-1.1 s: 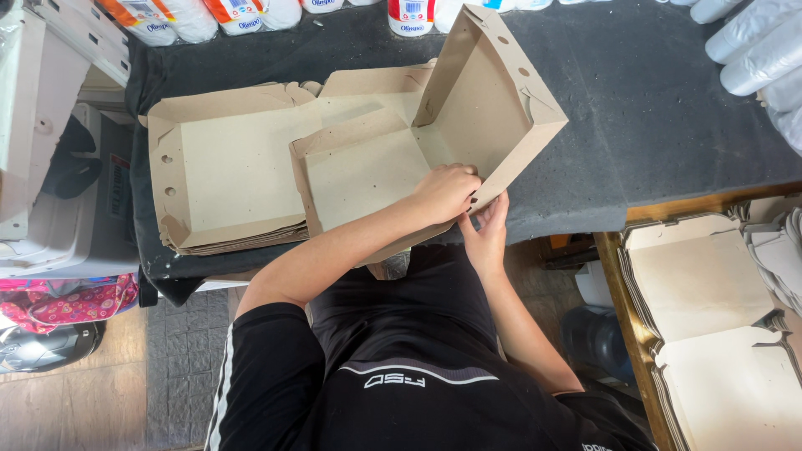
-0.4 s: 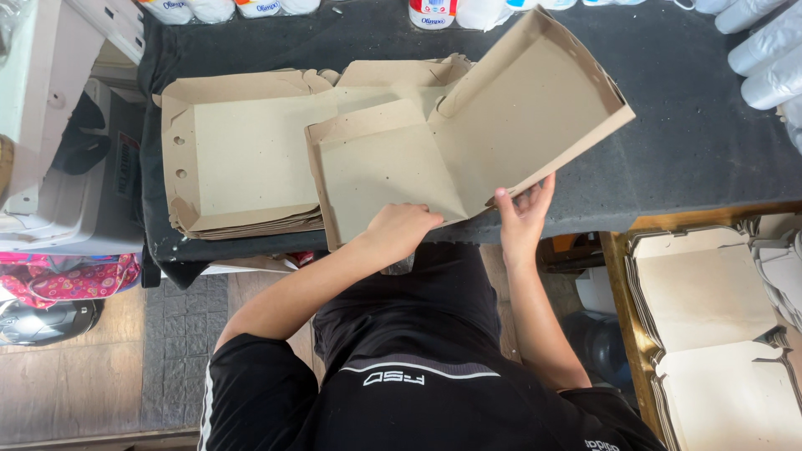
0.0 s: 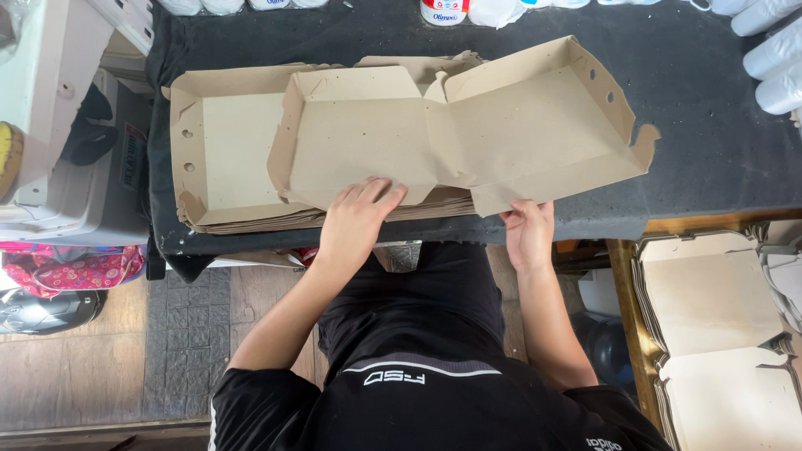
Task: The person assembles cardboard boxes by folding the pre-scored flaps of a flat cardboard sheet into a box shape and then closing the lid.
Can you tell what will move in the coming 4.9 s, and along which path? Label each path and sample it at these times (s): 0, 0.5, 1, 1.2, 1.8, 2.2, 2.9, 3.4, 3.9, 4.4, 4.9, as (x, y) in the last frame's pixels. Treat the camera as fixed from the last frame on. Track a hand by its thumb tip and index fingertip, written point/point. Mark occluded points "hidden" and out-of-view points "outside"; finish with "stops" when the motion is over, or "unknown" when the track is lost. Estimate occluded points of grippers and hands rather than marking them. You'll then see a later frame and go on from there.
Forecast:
brown cardboard clamshell box: (449, 138) (350, 130) (338, 137) (335, 138) (346, 139) stops
left hand: (384, 200)/(401, 188) (288, 208)/(307, 192) (306, 202)/(295, 192) (328, 177)/(316, 165) (415, 107)/(398, 71) (419, 115)/(398, 81) (420, 116)/(402, 87) (492, 190)/(490, 156) (475, 186)/(473, 153) (376, 200)/(363, 188) (370, 220)/(356, 189)
right hand: (516, 209)/(530, 188) (440, 200)/(438, 188) (426, 210)/(410, 227) (433, 211)/(424, 217) (444, 193)/(449, 170) (438, 194)/(442, 172) (481, 194)/(481, 184) (499, 202)/(501, 196) (474, 194)/(477, 187) (385, 192)/(383, 171) (377, 199)/(376, 173)

